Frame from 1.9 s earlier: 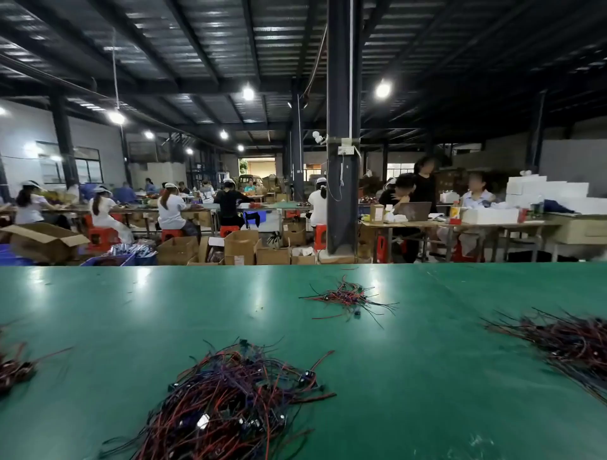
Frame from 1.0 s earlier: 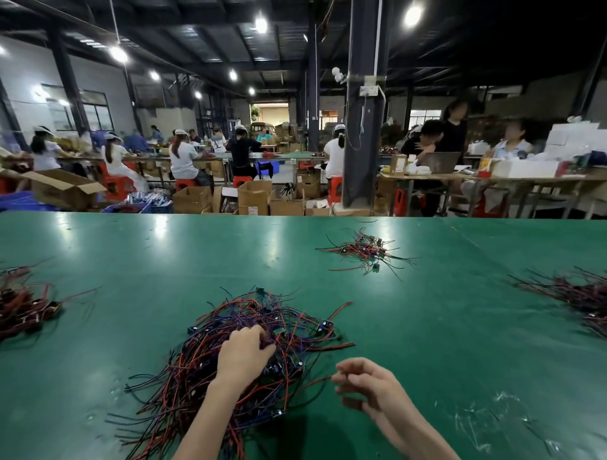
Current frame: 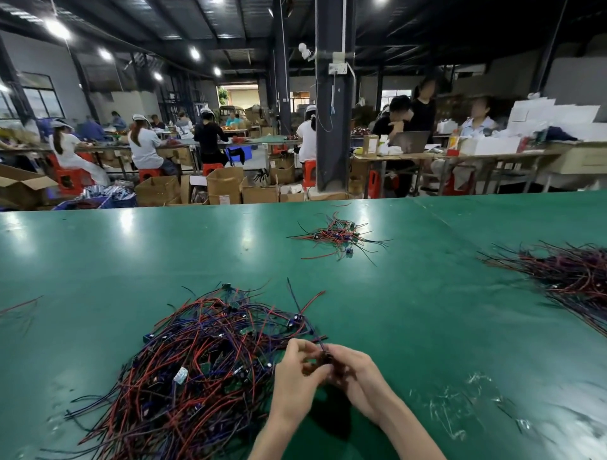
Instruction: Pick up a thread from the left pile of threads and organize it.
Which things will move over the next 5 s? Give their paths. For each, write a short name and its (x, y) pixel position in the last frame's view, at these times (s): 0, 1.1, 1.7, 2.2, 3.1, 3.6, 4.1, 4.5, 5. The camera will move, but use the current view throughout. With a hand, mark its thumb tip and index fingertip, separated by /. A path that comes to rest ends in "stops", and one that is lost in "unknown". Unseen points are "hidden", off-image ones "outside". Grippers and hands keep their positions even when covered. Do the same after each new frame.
small circuit module with red, black and blue wires: (325, 358) (338, 369) (332, 381) (328, 388) (326, 387) (330, 401) (322, 384) (307, 362) (316, 361)
left hand: (328, 372)/(316, 355) (337, 386)/(336, 370) (331, 370)/(337, 374) (329, 380)/(334, 384) (328, 380)/(335, 381) (336, 396)/(340, 400) (324, 374)/(328, 379) (304, 351)/(306, 351) (320, 368)/(322, 371)
right hand: (327, 350)/(314, 351) (331, 349)/(336, 351) (322, 358)/(330, 362) (340, 341)/(346, 348) (331, 354)/(328, 365) (358, 344)/(361, 352) (371, 331)/(371, 335) (293, 389)/(295, 393) (305, 380)/(300, 388)

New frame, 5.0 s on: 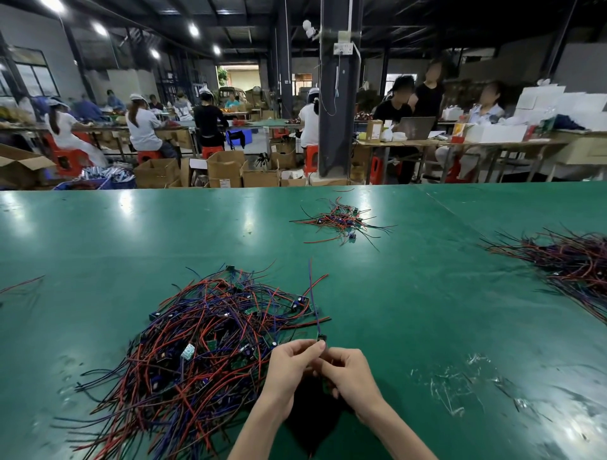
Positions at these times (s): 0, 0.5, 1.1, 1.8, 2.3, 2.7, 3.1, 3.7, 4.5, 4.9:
small circuit module with red, black and blue wires: (321, 340) (315, 336) (309, 337) (305, 329) (306, 329) (304, 330) (302, 328) (304, 330) (331, 326) (396, 320)
left hand: (325, 347)/(326, 350) (318, 340)/(329, 348) (322, 348)/(327, 349) (316, 335)/(319, 337) (316, 334)/(319, 334) (315, 332)/(318, 333) (311, 328)/(315, 329) (310, 330)/(316, 329) (336, 338)/(336, 333) (321, 339)/(322, 335)
right hand: (310, 358)/(305, 365) (311, 357)/(310, 362) (308, 362)/(307, 367) (308, 379)/(316, 382) (319, 389)/(324, 386) (322, 393)/(324, 383) (328, 390)/(321, 388) (331, 395)/(324, 405) (334, 346)/(338, 351) (405, 338)/(408, 344)

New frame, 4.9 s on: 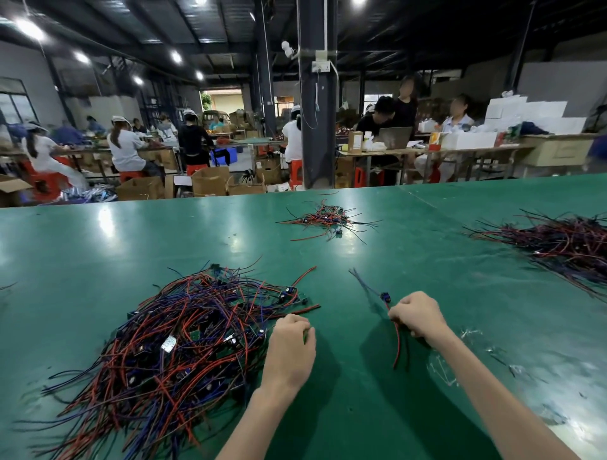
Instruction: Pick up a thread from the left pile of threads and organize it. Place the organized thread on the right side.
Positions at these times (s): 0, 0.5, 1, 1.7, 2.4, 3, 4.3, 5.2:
small circuit module with red, black and blue wires: (385, 298) (394, 304) stops
small circuit module with red, black and long blue wires: (287, 294) (287, 294) (287, 294) (291, 290) (263, 208) (327, 317) (335, 347) (337, 353)
left hand: (310, 322)/(311, 319) (275, 328)/(285, 311) (274, 308)/(279, 294) (284, 285)/(276, 293) (260, 206)/(261, 210) (329, 330)/(330, 323) (340, 329)/(340, 339) (346, 339)/(346, 350)
right hand: (396, 317)/(399, 322) (399, 311)/(391, 297) (405, 309)/(391, 301) (397, 310)/(387, 300) (399, 312)/(389, 301) (333, 313)/(327, 331) (333, 326)/(331, 319) (340, 311)/(345, 311)

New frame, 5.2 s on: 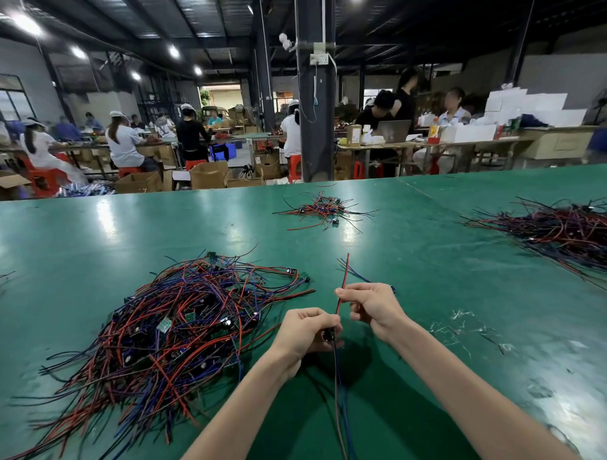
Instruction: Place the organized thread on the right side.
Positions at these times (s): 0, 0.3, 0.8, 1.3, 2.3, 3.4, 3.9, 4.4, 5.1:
small circuit module with red, black and long blue wires: (330, 335) (338, 341) (341, 350) (328, 333) (340, 344) (309, 303) (299, 298) (281, 290) (260, 281)
left hand: (339, 321)/(338, 329) (351, 329)/(345, 339) (356, 336)/(349, 347) (335, 318)/(337, 325) (356, 329)/(354, 341) (321, 312)/(319, 293) (313, 307)/(307, 290) (295, 296)/(288, 283) (274, 284)/(266, 272)
right hand: (334, 295)/(338, 295) (356, 282)/(360, 283) (361, 277)/(363, 282) (322, 306)/(327, 315) (356, 276)/(360, 289) (316, 323)/(316, 324) (307, 332)/(310, 333) (299, 336)/(305, 337) (296, 343)/(295, 344)

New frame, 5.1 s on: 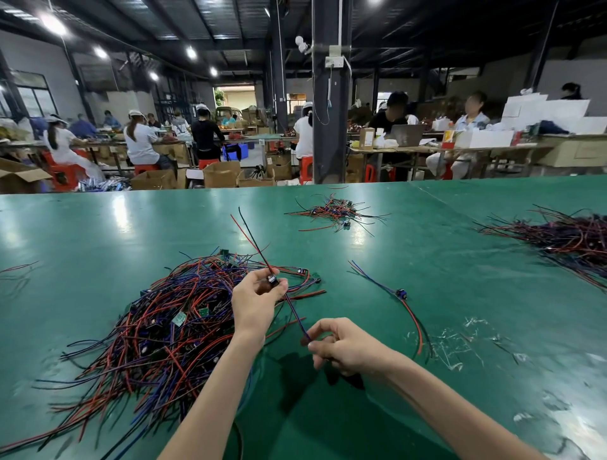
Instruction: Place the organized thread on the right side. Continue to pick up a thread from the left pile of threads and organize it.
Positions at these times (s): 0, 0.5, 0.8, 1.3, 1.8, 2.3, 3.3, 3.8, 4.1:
small circuit module with red, black and blue wires: (400, 294) (400, 294) (400, 294) (400, 294) (400, 294) (400, 294) (396, 294) (431, 295) (437, 296)
small circuit module with red, black and long blue wires: (273, 280) (273, 279) (299, 285) (296, 285) (283, 284) (335, 295) (409, 294) (443, 294) (457, 302)
left hand: (287, 283)/(279, 271) (283, 277)/(274, 269) (303, 286)/(295, 278) (302, 288)/(294, 278) (293, 283)/(283, 274) (335, 304)/(329, 291) (322, 309)/(327, 302) (285, 308)/(287, 306) (276, 293)/(290, 279)
right hand: (307, 342)/(306, 343) (313, 337)/(302, 338) (317, 325)/(316, 338) (316, 333)/(321, 336) (319, 352)/(321, 353) (331, 310)/(339, 314) (399, 296)/(396, 289) (438, 295)/(434, 284) (393, 287)/(392, 269)

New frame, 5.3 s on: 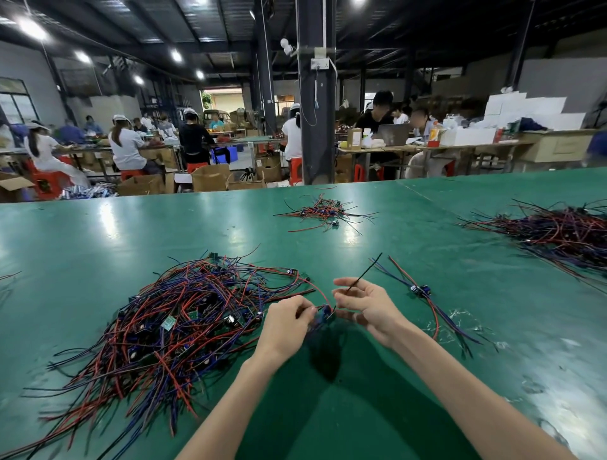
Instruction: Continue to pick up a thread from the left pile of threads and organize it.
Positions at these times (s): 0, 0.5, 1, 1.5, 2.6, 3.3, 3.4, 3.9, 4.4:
small circuit module with red, black and long blue wires: (323, 314) (328, 326) (325, 318) (327, 310) (329, 319) (331, 333) (332, 335) (344, 350) (341, 346)
left hand: (311, 309)/(314, 317) (276, 286)/(284, 290) (247, 289)/(224, 267) (323, 309)/(332, 313) (330, 309)/(333, 313) (339, 322)/(342, 321) (341, 321)/(341, 323) (358, 337)/(353, 343) (354, 334)/(349, 340)
right hand: (333, 298)/(333, 286) (329, 313)/(337, 308) (337, 303)/(342, 296) (337, 292)/(341, 284) (330, 299)/(327, 300) (324, 302)/(325, 304) (324, 303)/(327, 306) (347, 292)/(352, 295) (359, 281)/(361, 287)

